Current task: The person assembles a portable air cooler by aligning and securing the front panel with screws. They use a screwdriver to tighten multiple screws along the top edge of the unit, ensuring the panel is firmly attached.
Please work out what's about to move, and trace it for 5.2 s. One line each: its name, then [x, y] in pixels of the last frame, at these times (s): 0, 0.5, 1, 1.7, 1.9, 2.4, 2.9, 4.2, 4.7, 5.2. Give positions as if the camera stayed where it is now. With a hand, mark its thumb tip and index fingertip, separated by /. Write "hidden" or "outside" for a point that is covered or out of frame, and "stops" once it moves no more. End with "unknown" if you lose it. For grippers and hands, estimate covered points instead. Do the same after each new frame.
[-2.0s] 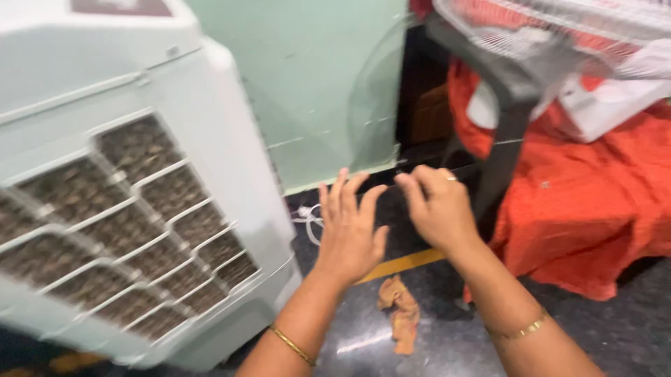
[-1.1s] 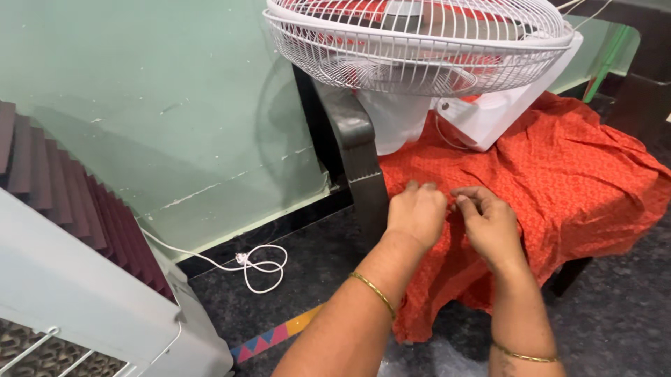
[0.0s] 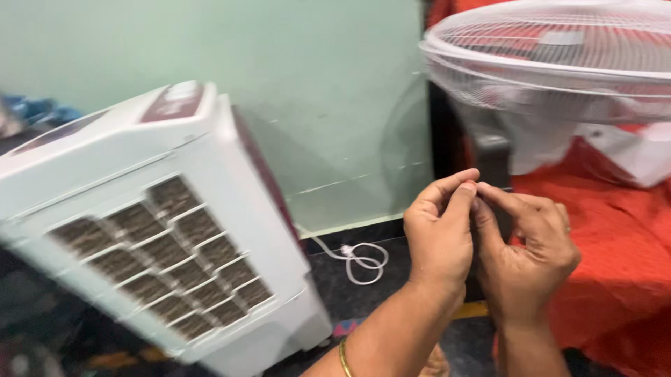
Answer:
small black screwdriver tool: hidden hidden hidden hidden hidden hidden [145, 204] [110, 199] [105, 202] [142, 194]
small silver screw: hidden [174, 195] [127, 189] [124, 186] [123, 187] [132, 186] [105, 188] [108, 193] [111, 193] [113, 192]
left hand: [468, 183]/[474, 175] [173, 212]/[159, 188] [121, 207]/[56, 146] [104, 206]/[50, 149] [106, 207]/[50, 148] [107, 208]/[52, 150] [92, 196]/[75, 185] [106, 195]/[98, 195] stops
right hand: [473, 200]/[487, 185] [179, 203]/[179, 193] [127, 196]/[130, 184] [125, 193]/[126, 183] [126, 193]/[126, 183] [134, 192]/[134, 182] [129, 197]/[125, 186] [115, 210]/[109, 195] [111, 210]/[107, 202] [140, 200]/[149, 202]

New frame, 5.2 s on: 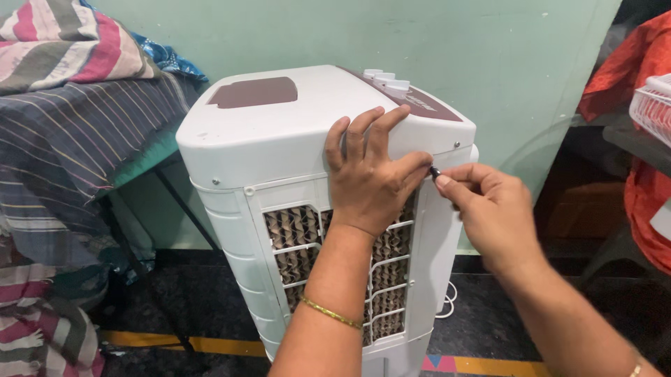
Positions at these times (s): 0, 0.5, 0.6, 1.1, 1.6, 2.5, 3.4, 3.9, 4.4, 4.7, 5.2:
small black screwdriver tool: [438, 175] [432, 177] [433, 175] [440, 173] [434, 174] hidden [478, 184] hidden hidden hidden hidden
small silver screw: [432, 167] [426, 166] [426, 166] [426, 164] [426, 163] hidden [434, 174] [431, 162] [420, 164] [414, 165] hidden
left hand: [426, 168]/[421, 165] [422, 169]/[415, 167] [424, 166]/[417, 165] [423, 164]/[419, 159] [413, 182]/[411, 121] [416, 183]/[412, 122] [427, 178]/[419, 128] [423, 169]/[417, 123] [422, 171]/[414, 126] [422, 170]/[420, 137] [426, 166]/[427, 157]
right hand: [442, 182]/[439, 184] [434, 175]/[425, 180] [436, 187]/[435, 188] [432, 178]/[437, 168] [423, 173]/[437, 170] [424, 167]/[432, 172] [443, 174]/[449, 170] [431, 169]/[442, 160] [426, 163]/[431, 157] [424, 161]/[434, 162] [427, 163]/[438, 166]

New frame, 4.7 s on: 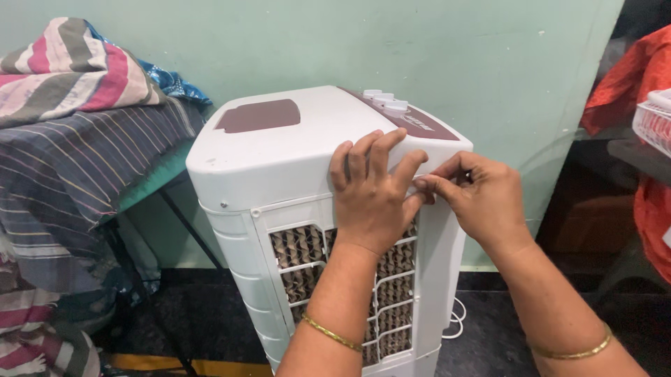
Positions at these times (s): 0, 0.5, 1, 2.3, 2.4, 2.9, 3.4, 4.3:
small silver screw: [415, 183] hidden hidden hidden hidden hidden [431, 186] [430, 184]
left hand: [424, 188]/[420, 157] [427, 184]/[427, 175] [429, 181]/[427, 178] stops
right hand: [425, 178]/[435, 180] [428, 181]/[439, 183] [469, 180]/[455, 180] [440, 182]/[435, 191] [437, 184]/[430, 192] [432, 181]/[424, 180] [448, 200]/[448, 192] [442, 193]/[449, 191]

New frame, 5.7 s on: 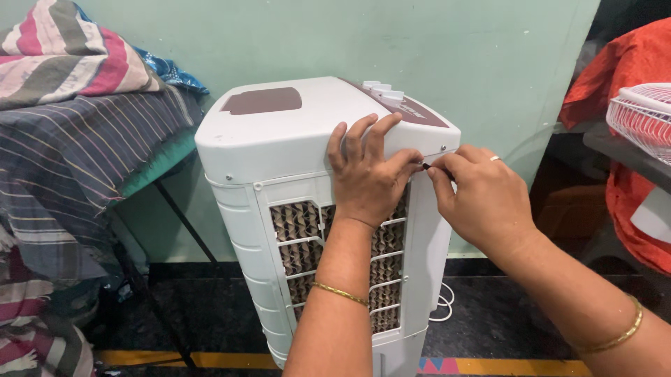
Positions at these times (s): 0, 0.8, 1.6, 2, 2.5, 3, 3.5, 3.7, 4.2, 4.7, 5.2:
small black screwdriver tool: [429, 168] hidden [427, 169] [427, 167] [428, 189] [430, 168] [428, 168] [427, 169] [424, 169] [425, 182] [433, 165]
left hand: [418, 161]/[413, 160] [414, 160]/[412, 162] [421, 165]/[414, 161] [422, 165]/[415, 162] [419, 162]/[415, 165] [421, 180]/[407, 122] [425, 179]/[400, 113] [424, 179]/[399, 114] [426, 179]/[399, 114] [417, 169]/[399, 114] [425, 177]/[400, 114]
right hand: [433, 172]/[440, 172] [427, 169]/[418, 171] [434, 176]/[440, 170] [436, 175]/[444, 173] [433, 172]/[424, 178] [437, 173]/[440, 169] [435, 175]/[442, 169] [433, 179]/[443, 173] [430, 179]/[442, 176] [429, 167]/[419, 170] [438, 170]/[442, 166]

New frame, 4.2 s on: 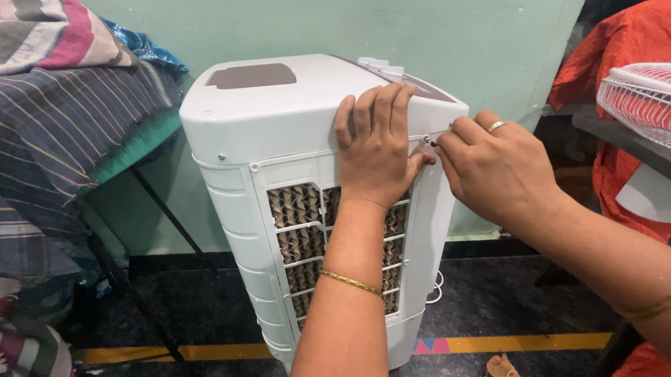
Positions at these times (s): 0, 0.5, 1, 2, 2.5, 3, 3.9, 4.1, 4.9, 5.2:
small black screwdriver tool: [433, 145] [429, 161] [442, 140] [439, 150] [441, 143] [444, 146] [448, 152] [443, 146] [437, 144] [435, 143]
left hand: [431, 157]/[407, 85] [422, 147]/[407, 84] [431, 154]/[408, 84] [426, 147]/[411, 83] [435, 153]/[410, 85] stops
right hand: [439, 155]/[452, 151] [434, 145]/[423, 148] [447, 145]/[452, 140] [451, 150]/[442, 155] [451, 149]/[451, 142] [454, 147]/[451, 138] [454, 153]/[452, 151] [453, 153]/[455, 147] [444, 153]/[452, 144] [443, 151]/[459, 155]

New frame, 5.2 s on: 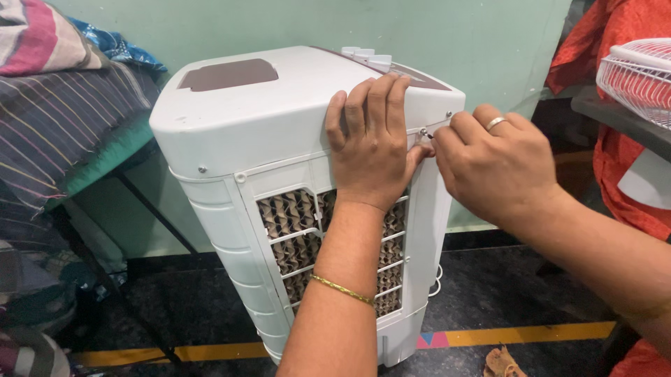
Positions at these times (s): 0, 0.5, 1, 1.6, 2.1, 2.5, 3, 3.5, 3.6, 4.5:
small black screwdriver tool: [430, 136] [438, 147] [472, 136] [498, 134] [512, 136] [481, 135] [482, 131] [481, 133] [479, 135] [459, 137]
white and maroon air cooler: [317, 201] [317, 201] [368, 198] [419, 192] [432, 205] [406, 197] [385, 187] [381, 187] [381, 188] [361, 185]
left hand: [427, 144]/[400, 77] [401, 171]/[392, 70] [390, 161]/[328, 91] [413, 159]/[379, 84] [479, 100]/[433, 83] [462, 107]/[419, 84] [451, 132]/[415, 79] [449, 134]/[413, 80] [449, 135]/[413, 81] [444, 143]/[404, 79]
right hand: [439, 145]/[456, 149] [443, 142]/[438, 141] [472, 135]/[469, 132] [504, 134]/[494, 130] [520, 139]/[511, 132] [488, 142]/[485, 138] [489, 135]/[492, 129] [487, 138]/[491, 133] [488, 141]/[490, 134] [466, 143]/[464, 141]

